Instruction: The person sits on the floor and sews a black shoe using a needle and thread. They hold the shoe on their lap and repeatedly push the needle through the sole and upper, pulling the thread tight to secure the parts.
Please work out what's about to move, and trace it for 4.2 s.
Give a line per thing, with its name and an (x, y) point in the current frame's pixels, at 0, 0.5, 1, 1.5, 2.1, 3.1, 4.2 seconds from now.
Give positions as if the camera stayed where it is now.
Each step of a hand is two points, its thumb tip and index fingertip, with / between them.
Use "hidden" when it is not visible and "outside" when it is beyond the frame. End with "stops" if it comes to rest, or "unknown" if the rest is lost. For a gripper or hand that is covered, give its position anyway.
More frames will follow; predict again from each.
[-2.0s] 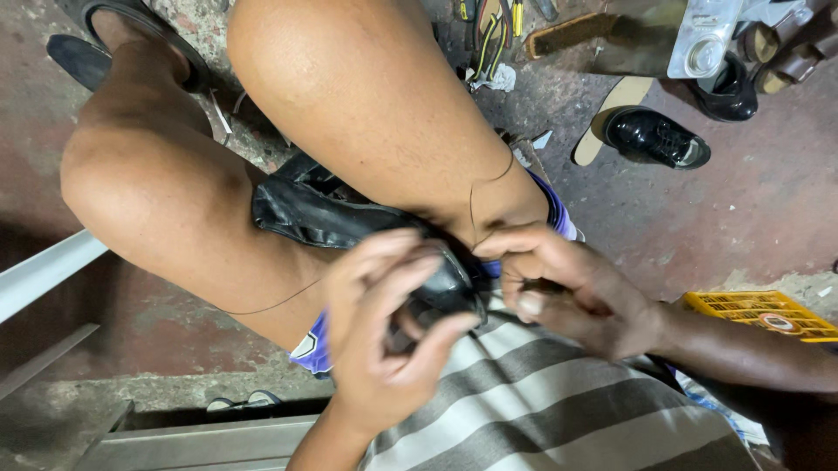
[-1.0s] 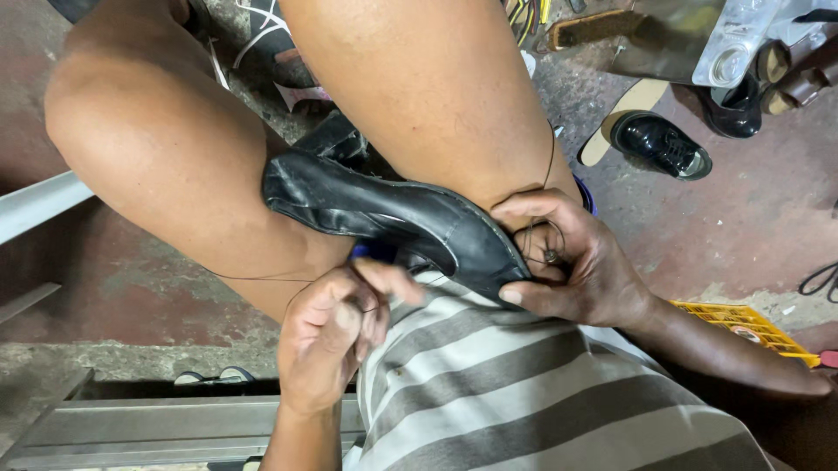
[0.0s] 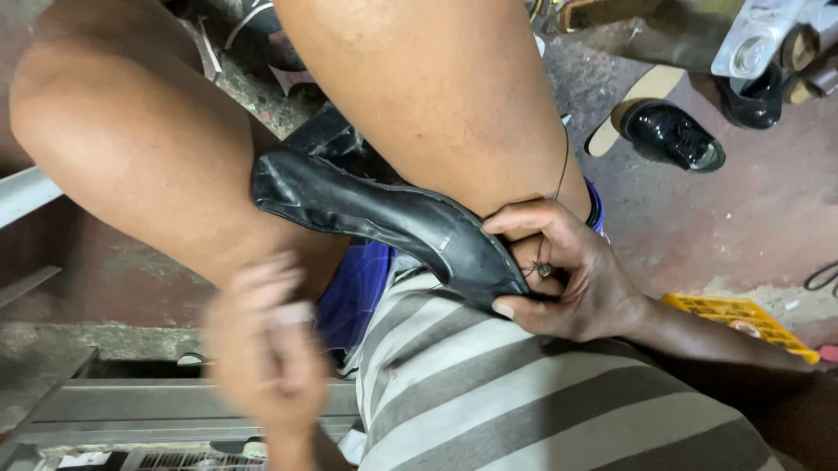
black leather heeled shoe: (386, 213) (399, 221) (398, 222) (393, 231) (391, 227) (403, 265) (387, 235)
wooden-handled sewing awl: (546, 271) (552, 284) (536, 287) (608, 240) (508, 207) (573, 294) (495, 305)
black thread: (562, 177) (555, 190) (556, 186) (556, 183) (558, 172) (537, 212) (537, 212)
left hand: (285, 305)/(290, 282) (437, 279)/(419, 277) (420, 266)/(401, 290) (425, 281)/(414, 279) (428, 288)/(380, 293) (407, 366)/(416, 305) (481, 330)/(458, 285)
right hand: (499, 306)/(493, 228) (511, 343)/(501, 219) (513, 340)/(508, 234) (616, 229)/(592, 246) (529, 237)/(539, 264) (593, 300)/(565, 287) (536, 308)/(505, 297)

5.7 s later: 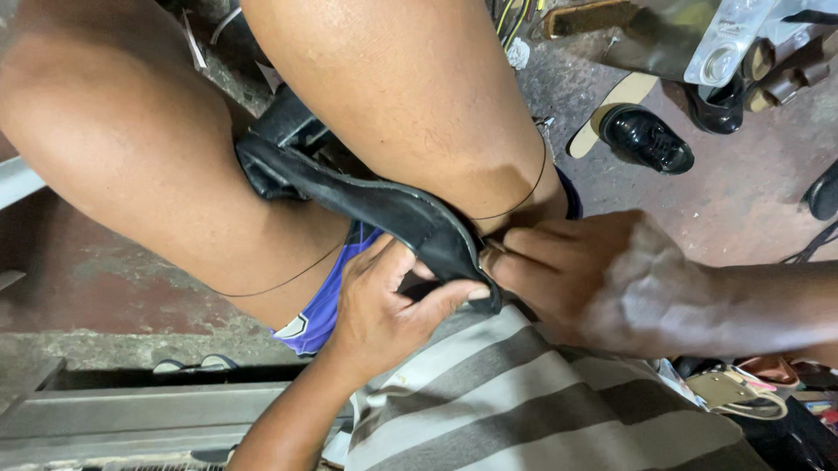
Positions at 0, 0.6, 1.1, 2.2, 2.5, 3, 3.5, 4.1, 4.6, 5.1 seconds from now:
black leather heeled shoe: (369, 205) (388, 203) (388, 203) (381, 208) (378, 206) (378, 210) (381, 215) (381, 212) (387, 212) (388, 211)
wooden-handled sewing awl: (494, 245) (526, 251) (518, 256) (499, 269) (498, 266) hidden hidden hidden (507, 279) (489, 294)
black thread: (526, 196) (526, 196) (552, 188) (529, 191) (531, 190) (531, 192) (531, 202) (535, 185) (559, 173) (551, 185)
left hand: (480, 294)/(449, 255) (207, 320)/(187, 305) (291, 294)/(311, 301) (426, 273)/(416, 293) (420, 275)/(411, 294) (429, 279)/(435, 286) (424, 286)/(407, 286) (516, 299)/(514, 264) (430, 296)/(428, 243) (521, 331)/(502, 207)
right hand: (540, 286)/(511, 264) (550, 251)/(517, 246) (542, 258)/(513, 256) (546, 315)/(515, 273) (530, 296)/(517, 264) (513, 271)/(546, 260) (549, 246)/(588, 241) (546, 289)/(562, 254) (495, 293)/(496, 278) (503, 311)/(498, 290)

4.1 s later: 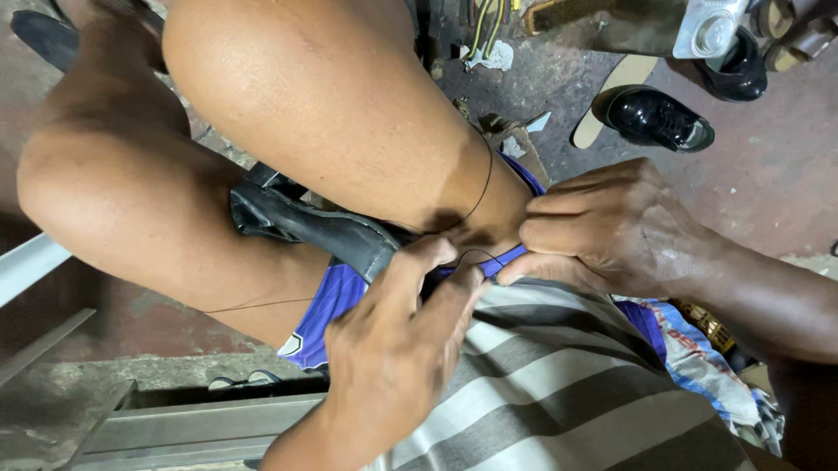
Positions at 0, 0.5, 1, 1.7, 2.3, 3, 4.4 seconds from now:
black leather heeled shoe: (338, 233) (349, 231) (343, 232) (337, 235) (360, 224) (357, 225) (364, 241)
wooden-handled sewing awl: hidden (480, 283) (467, 298) (487, 286) (506, 274) (493, 268) hidden
black thread: (482, 194) (492, 182) (495, 191) (504, 220) (528, 200) (523, 203) (518, 204)
left hand: (476, 301)/(465, 269) (394, 303)/(389, 256) (487, 331)/(443, 218) (489, 317)/(418, 192) (351, 303)/(343, 309) (222, 331)/(213, 365) (408, 288)/(375, 306)
right hand: (516, 290)/(534, 254) (470, 297)/(469, 283) (478, 313)/(477, 293) (591, 257)/(566, 221) (463, 330)/(454, 237) (454, 309)/(446, 239) (519, 345)/(495, 224)

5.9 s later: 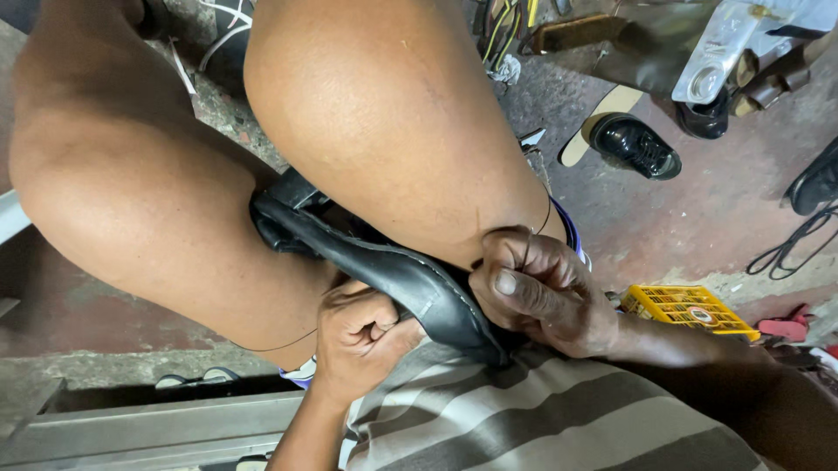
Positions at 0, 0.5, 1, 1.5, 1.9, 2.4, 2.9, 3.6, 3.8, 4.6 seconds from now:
black leather heeled shoe: (373, 266) (364, 289) (388, 315) (383, 305) (371, 279) (370, 271) (365, 266) (371, 280) (375, 272) (375, 272)
wooden-handled sewing awl: (484, 242) (527, 316) (479, 388) (460, 395) (464, 348) (471, 318) (485, 290) (484, 304) (497, 308) (498, 300)
black thread: (546, 216) (529, 216) (515, 225) (515, 225) (515, 225) (515, 225) (515, 225) (515, 225) (513, 225) (507, 227)
left hand: (427, 324)/(369, 338) (443, 348)/(437, 322) (406, 407)/(409, 336) (419, 396)/(424, 342) (443, 367)/(424, 322) (470, 344)/(431, 321) (482, 333)/(447, 305) (455, 353)/(427, 320) (250, 355)/(267, 356) (265, 371)/(291, 381)
right hand: (506, 280)/(525, 300) (542, 288)/(508, 316) (531, 382)/(500, 376) (516, 388)/(472, 385) (516, 353)/(477, 343) (524, 319)/(477, 307) (535, 295)/(493, 289) (527, 312)/(510, 305) (527, 307)/(504, 303) (518, 302)/(498, 298)

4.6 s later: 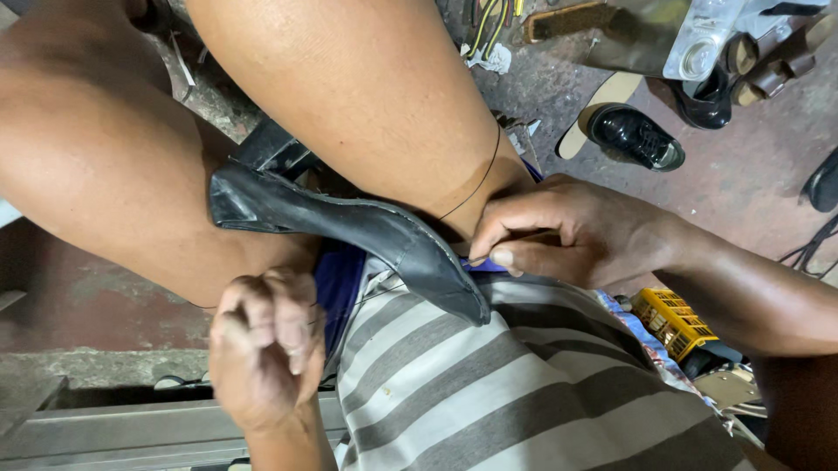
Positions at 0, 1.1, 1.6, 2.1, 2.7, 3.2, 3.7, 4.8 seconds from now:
wooden-handled sewing awl: (478, 263) (475, 258) hidden hidden hidden (508, 275) (462, 299) (558, 254)
black thread: (482, 181) (494, 186) (489, 190) (478, 192) (474, 182) (484, 182) (511, 167) (501, 214)
left hand: (240, 316)/(265, 327) (417, 280)/(419, 273) (418, 281)/(420, 277) (417, 294)/(392, 280) (479, 263)/(475, 245) (383, 284)/(383, 244) (492, 322)/(455, 194) (343, 293)/(337, 262)
right hand: (496, 263)/(478, 262) (523, 329)/(478, 249) (494, 270)/(508, 252) (536, 213)/(566, 210) (513, 313)/(513, 274) (488, 301)/(489, 295) (465, 277)/(472, 273) (527, 287)/(506, 207)

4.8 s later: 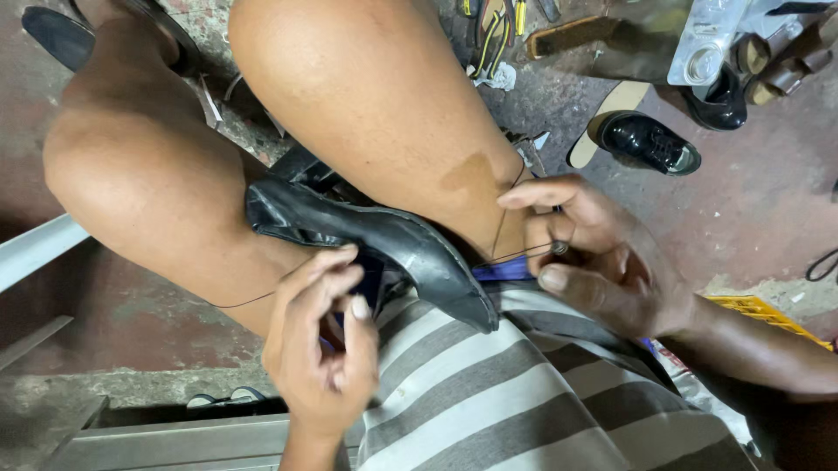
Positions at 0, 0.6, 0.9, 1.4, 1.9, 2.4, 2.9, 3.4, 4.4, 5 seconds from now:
black leather heeled shoe: (373, 233) (430, 229) (362, 214) (372, 226) (363, 237) (362, 232) (375, 240) (370, 232) (378, 263) (363, 260)
wooden-handled sewing awl: (559, 247) (547, 241) (488, 241) (507, 264) (529, 240) (557, 210) (481, 215) (487, 204) (435, 347) (452, 305)
black thread: (504, 212) (321, 259) (292, 298) (518, 178) (501, 190) (513, 169) (510, 173) (505, 166) (515, 199) (515, 199)
left hand: (355, 293)/(348, 265) (431, 284)/(418, 272) (232, 311)/(214, 356) (413, 278)/(405, 262) (403, 274)/(387, 289) (374, 270)/(381, 270) (426, 290)/(412, 287) (412, 295)/(407, 274) (386, 346)/(382, 281) (438, 335)/(413, 287)
right hand: (531, 281)/(505, 204) (493, 274)/(487, 201) (460, 275)/(446, 207) (462, 305)/(443, 222) (510, 331)/(479, 209) (528, 226)/(528, 247) (470, 233)/(491, 261) (469, 223)/(487, 253) (486, 342)/(448, 330) (494, 311)/(460, 295)

